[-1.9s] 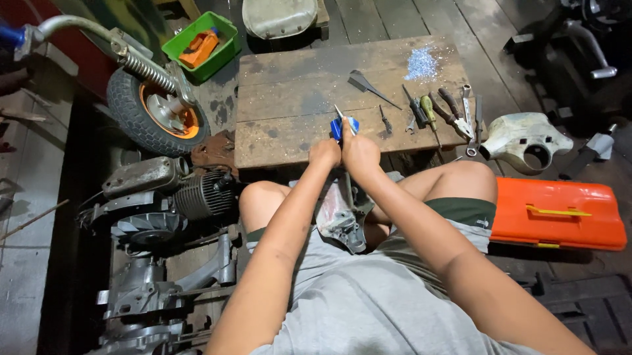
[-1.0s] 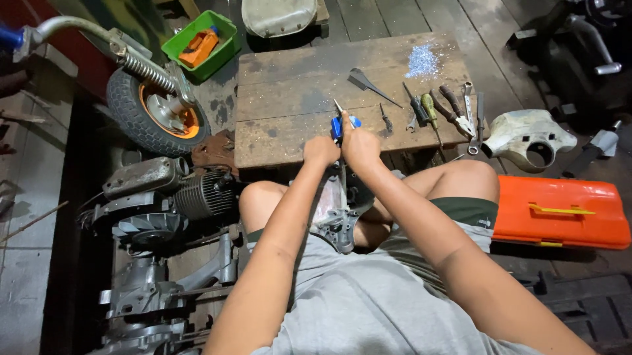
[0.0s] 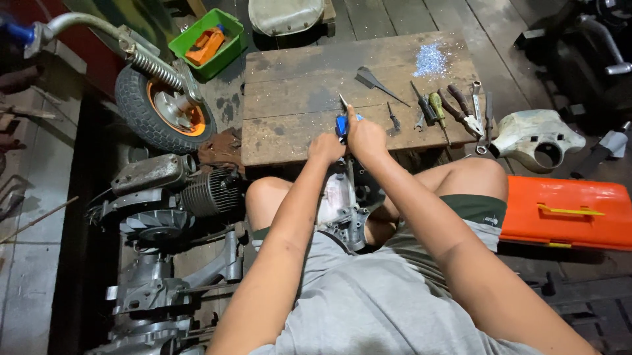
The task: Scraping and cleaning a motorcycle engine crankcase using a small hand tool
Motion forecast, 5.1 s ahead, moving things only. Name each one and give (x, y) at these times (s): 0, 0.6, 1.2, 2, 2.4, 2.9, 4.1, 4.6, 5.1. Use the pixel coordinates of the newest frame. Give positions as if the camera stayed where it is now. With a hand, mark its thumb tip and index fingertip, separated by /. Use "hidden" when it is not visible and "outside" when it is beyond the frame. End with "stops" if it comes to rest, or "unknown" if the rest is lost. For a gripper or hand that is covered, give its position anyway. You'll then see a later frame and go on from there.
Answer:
left hand: (341, 147)/(335, 146) (348, 149)/(338, 148) (354, 147)/(339, 147) (345, 148)/(338, 148) (342, 148)/(339, 148) (340, 147)/(336, 149) (346, 149)/(339, 146) (339, 146)/(338, 148) (340, 147)/(338, 146)
right hand: (356, 127)/(350, 109) (361, 141)/(352, 121) (350, 150)/(351, 117) (357, 138)/(348, 116) (355, 138)/(348, 115) (346, 136)/(340, 116) (357, 142)/(350, 122) (351, 133)/(346, 111) (354, 135)/(348, 115)

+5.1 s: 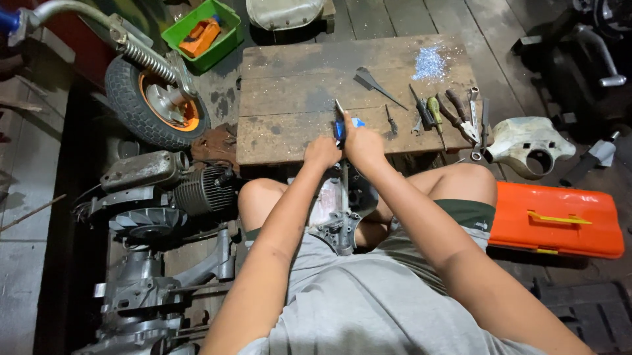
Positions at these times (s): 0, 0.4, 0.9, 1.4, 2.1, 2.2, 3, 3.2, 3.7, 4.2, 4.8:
right hand: (353, 136)/(347, 115) (354, 142)/(346, 118) (346, 130)/(338, 110) (351, 141)/(345, 116) (353, 145)/(348, 118) (352, 136)/(348, 113) (344, 136)/(341, 110) (348, 140)/(341, 115) (346, 133)/(340, 112) (340, 149)/(340, 112) (351, 142)/(348, 116)

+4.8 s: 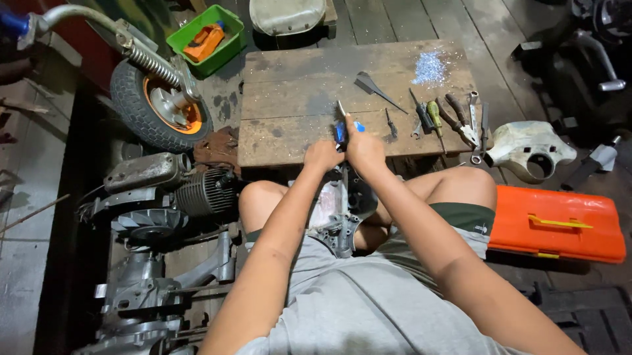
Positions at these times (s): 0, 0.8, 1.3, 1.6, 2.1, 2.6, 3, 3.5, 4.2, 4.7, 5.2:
wire brush with red handle: (348, 116) (341, 114) (340, 117) (338, 116) (338, 121) (337, 114) (339, 122) (340, 128) (336, 113) (341, 117) (353, 98)
left hand: (348, 151)/(337, 150) (338, 150)/(334, 151) (337, 147)/(334, 151) (337, 144)/(332, 152) (334, 148)/(333, 152) (337, 148)/(335, 151) (336, 153)/(334, 152) (335, 152)/(333, 151) (335, 151)/(334, 153) (337, 151)/(335, 152) (350, 148)/(338, 149)
right hand: (352, 145)/(349, 119) (344, 140)/(342, 114) (351, 141)/(343, 117) (339, 144)/(340, 116) (348, 145)/(339, 121) (345, 138)/(340, 112) (352, 146)/(341, 122) (352, 150)/(340, 125) (346, 132)/(338, 111) (350, 145)/(343, 120) (354, 131)/(349, 104)

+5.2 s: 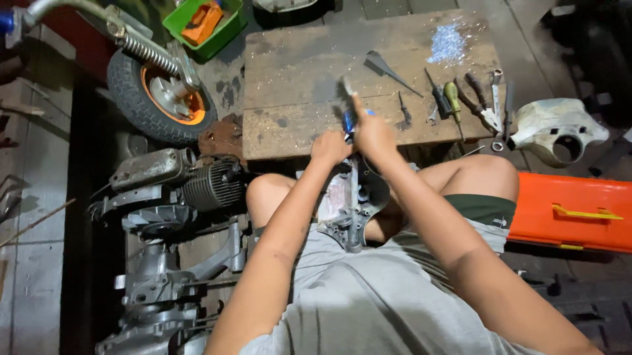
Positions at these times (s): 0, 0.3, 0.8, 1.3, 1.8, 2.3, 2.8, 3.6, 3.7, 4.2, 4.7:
wire brush with red handle: (354, 99) (387, 82) (394, 104) (389, 109) stops
black-handled scraper tool: (436, 94) (436, 94) (436, 94) (436, 94) (432, 91) (404, 85) (367, 127) stops
right hand: (360, 125)/(354, 95) (386, 108)/(387, 84) (391, 106)/(391, 104) (439, 108)/(446, 101) (438, 105)/(450, 104) (396, 99)/(396, 91) (373, 144)/(372, 134) (379, 143)/(374, 140) (379, 144)/(375, 143) (374, 142)/(373, 141) (368, 142)/(372, 136)

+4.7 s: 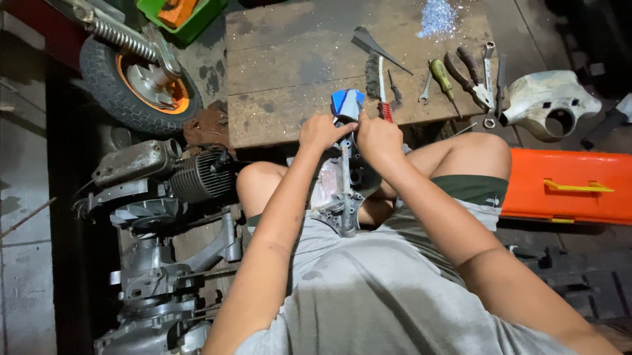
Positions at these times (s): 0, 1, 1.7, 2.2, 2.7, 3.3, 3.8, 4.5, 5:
black-handled scraper tool: (359, 110) (376, 127) (367, 117) hidden hidden hidden hidden hidden hidden
left hand: (356, 125)/(336, 128) (356, 125)/(333, 130) (351, 124)/(325, 116) (352, 132)/(344, 92) (354, 122)/(345, 89) (350, 126)/(340, 91) (350, 130)/(341, 92) (340, 113)/(341, 92) (339, 110)/(341, 91)
right hand: (360, 125)/(364, 118) (376, 138)/(373, 118) (370, 122)/(369, 105) (360, 120)/(351, 107) (352, 113)/(354, 106) (347, 119)/(351, 108) (346, 110)/(347, 106) (347, 113)/(347, 112) (351, 113)/(352, 115)

